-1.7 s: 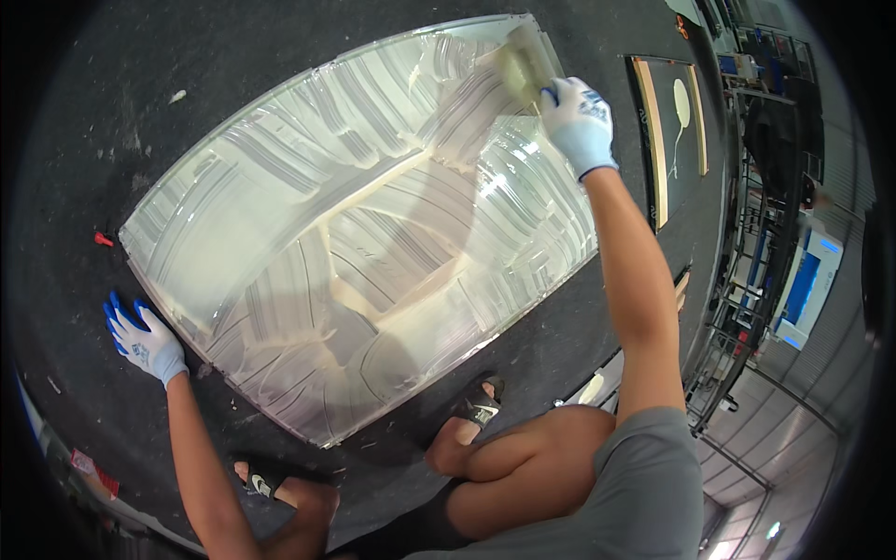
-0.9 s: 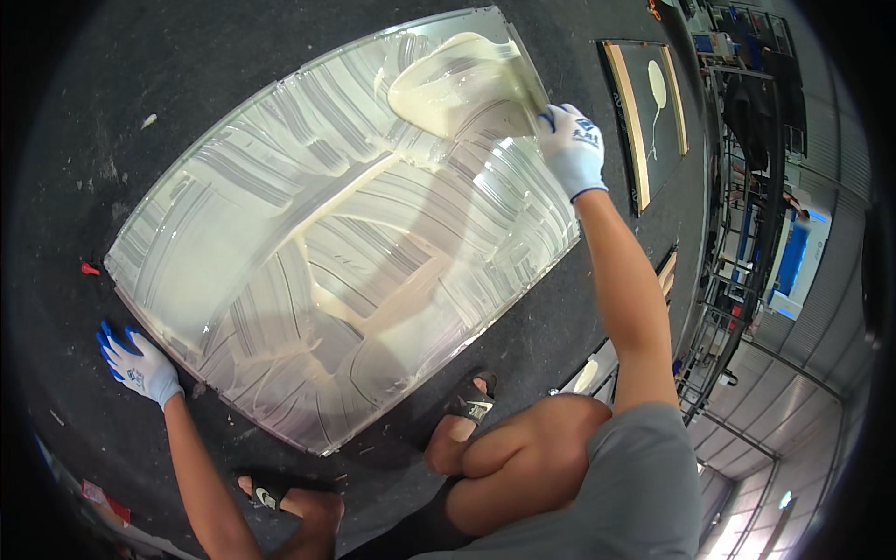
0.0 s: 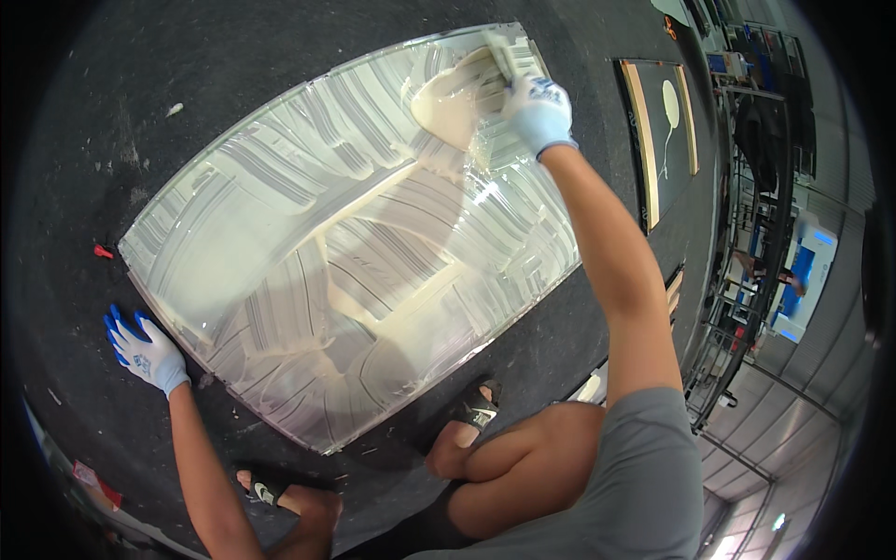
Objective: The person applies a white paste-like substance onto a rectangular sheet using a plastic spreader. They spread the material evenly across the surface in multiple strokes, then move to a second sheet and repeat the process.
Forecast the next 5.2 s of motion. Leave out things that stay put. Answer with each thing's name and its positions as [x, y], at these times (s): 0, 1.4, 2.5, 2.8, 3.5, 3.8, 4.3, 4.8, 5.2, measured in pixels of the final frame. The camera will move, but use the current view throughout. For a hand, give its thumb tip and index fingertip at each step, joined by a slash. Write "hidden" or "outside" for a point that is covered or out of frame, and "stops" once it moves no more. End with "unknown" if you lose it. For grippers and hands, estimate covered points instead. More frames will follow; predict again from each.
flat rectangular plastic spreader: [501, 60] [487, 43] [477, 60] [525, 58] [525, 68] [552, 51] [526, 46] [444, 95] [441, 192]
right hand: [506, 87]/[517, 90] [483, 48]/[484, 52] [481, 62]/[484, 72] [524, 62]/[527, 69] [526, 72]/[529, 82] [557, 69]/[561, 68] [537, 70]/[540, 70] [482, 118]/[479, 108] [503, 198]/[488, 183]

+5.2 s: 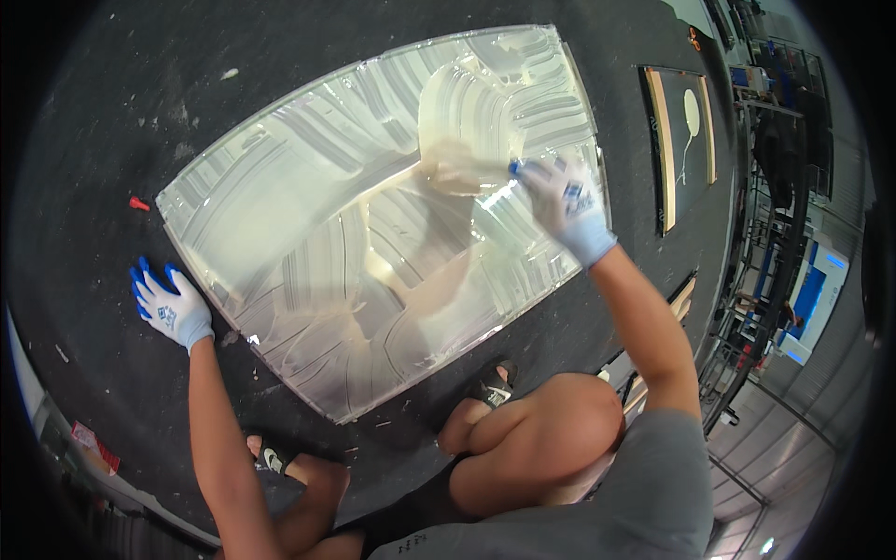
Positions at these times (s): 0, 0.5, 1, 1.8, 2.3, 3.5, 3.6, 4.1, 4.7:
flat rectangular plastic spreader: [476, 174] [398, 217] [446, 204] [382, 253] [391, 266] [501, 293] [514, 281] [372, 259] [327, 255]
left hand: [169, 266]/[140, 257] [171, 255]/[142, 248] [141, 321]/[129, 296] [204, 363]/[195, 347] [176, 364]/[175, 350] [162, 335]/[158, 314] [160, 331]/[157, 308] [159, 340]/[156, 319] [186, 342]/[188, 328]
right hand: [533, 184]/[520, 169] [428, 261]/[432, 250] [466, 234]/[480, 216] [383, 289]/[397, 277] [408, 290]/[427, 278] [505, 317]/[514, 307] [522, 305]/[528, 298] [390, 281]/[416, 259] [346, 279]/[377, 242]

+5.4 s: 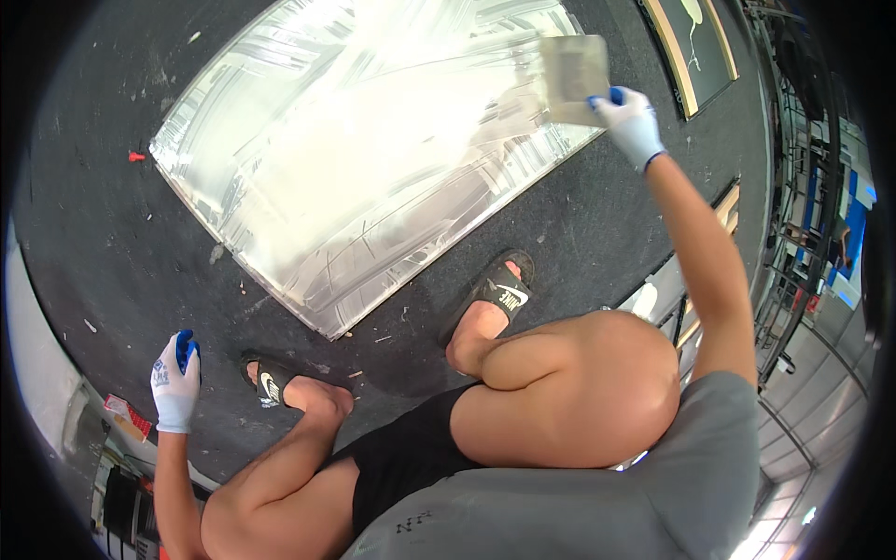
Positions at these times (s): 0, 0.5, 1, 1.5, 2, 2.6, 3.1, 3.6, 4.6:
flat rectangular plastic spreader: [574, 78] [492, 139] [511, 145] [477, 125] [426, 209] [386, 248] [600, 101] [337, 141] [238, 106]
left hand: [188, 339]/[180, 328] [176, 278]/[157, 286] [182, 281]/[162, 290] unknown
right hand: [591, 99]/[596, 103] [526, 151]/[536, 145] [564, 126]/[552, 119] [527, 110]/[518, 105] [468, 168]/[455, 167] [416, 219]/[420, 215] [616, 116]/[620, 118] [373, 150]/[383, 136] [263, 100]/[283, 88]

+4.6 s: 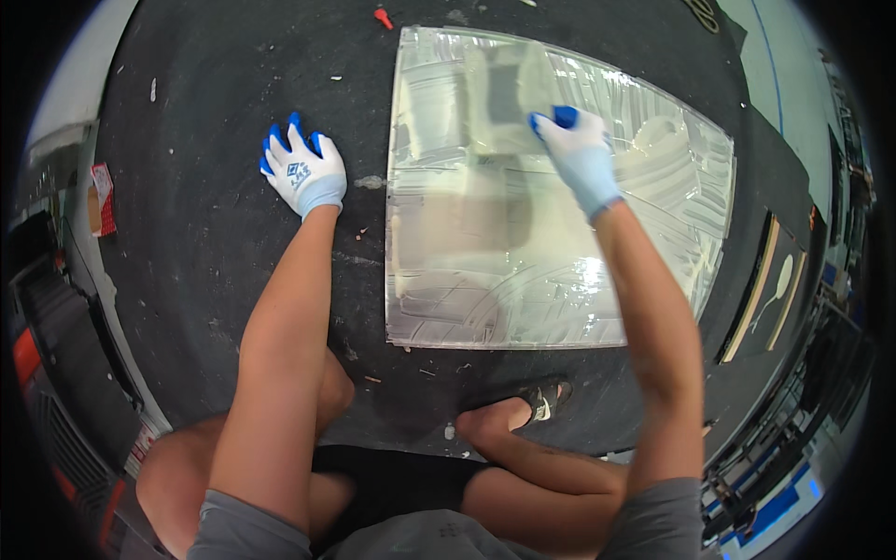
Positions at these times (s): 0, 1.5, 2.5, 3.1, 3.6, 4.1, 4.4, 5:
flat rectangular plastic spreader: [505, 97] [677, 194] [468, 155] [686, 197] [588, 58] [566, 107] [555, 177] [502, 152]
right hand: [533, 120]/[546, 125] [688, 219]/[690, 229] [493, 181]/[509, 192] [695, 216]/[698, 226] [621, 78]/[625, 68] [609, 140]/[598, 127] [612, 202]/[598, 183] [556, 191]/[538, 174]

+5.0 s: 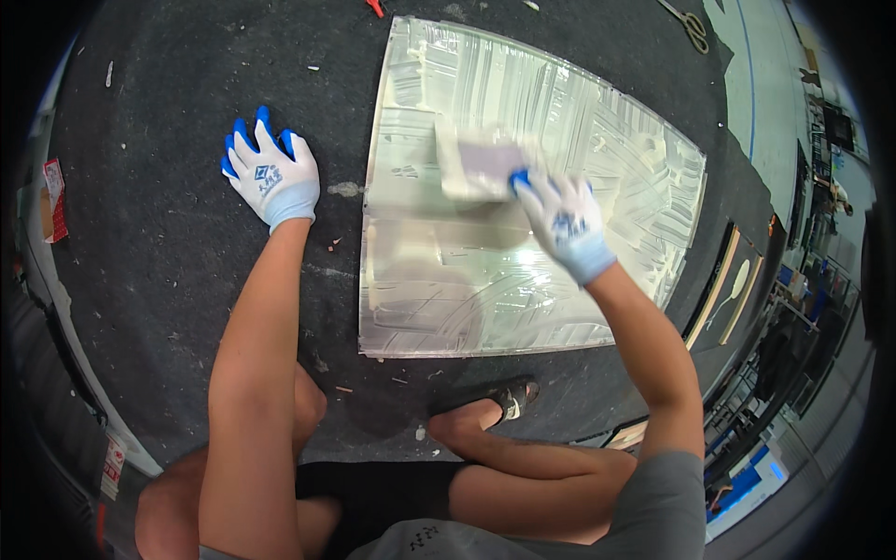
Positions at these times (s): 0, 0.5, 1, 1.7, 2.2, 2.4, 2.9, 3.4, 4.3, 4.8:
flat rectangular plastic spreader: [484, 160] [446, 47] [546, 247] [638, 342] [683, 297] [727, 311] [732, 326] [721, 307] [706, 303] [723, 318]
left hand: [289, 134]/[260, 110] [293, 133]/[262, 111] [272, 131]/[246, 112] [90, 473]/[86, 464] outside outside [604, 414]/[581, 407] [633, 370]/[623, 351] [682, 284]/[685, 271] [691, 257]/[689, 243]
right hand: [537, 204]/[520, 185] [500, 81]/[486, 60] [568, 291]/[571, 277] [631, 358]/[622, 357] [678, 312]/[665, 318] [725, 324]/[715, 321] [730, 335]/[726, 334] [721, 315]/[718, 312] [712, 318]/[711, 309] [722, 333]/[722, 331]

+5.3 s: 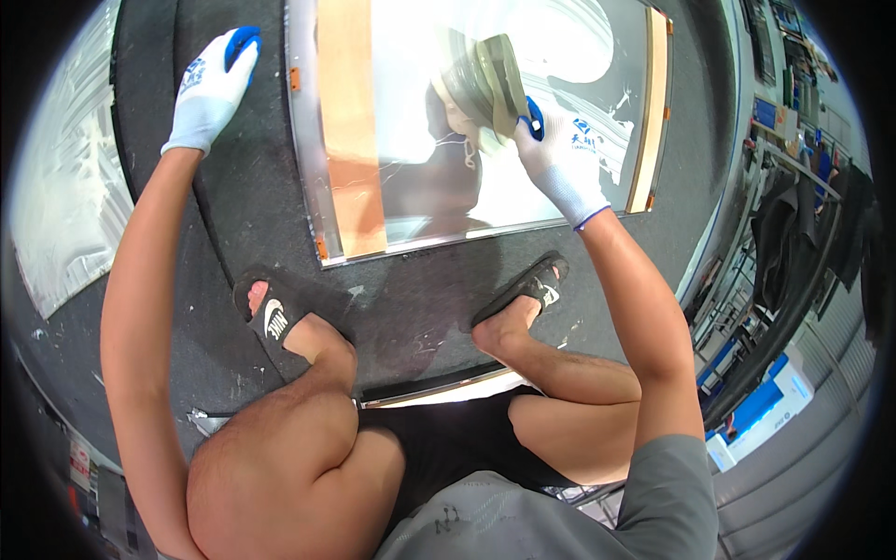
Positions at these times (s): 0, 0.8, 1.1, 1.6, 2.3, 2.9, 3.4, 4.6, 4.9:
flat rectangular plastic spreader: [489, 87] [440, 160] [505, 159] [558, 152] [636, 179] [557, 36] [627, 36] [580, 128] [623, 70]
left hand: [251, 45]/[248, 33] [241, 88]/[237, 68] [246, 79]/[241, 59] [215, 122]/[208, 95] unknown
right hand: [521, 124]/[522, 116] [476, 199]/[480, 186] [533, 184]/[543, 172] [576, 184]/[577, 176] [638, 199]/[638, 207] [555, 51]/[563, 64] [625, 44]/[631, 55] [628, 142]/[615, 133] [637, 93]/[636, 92]

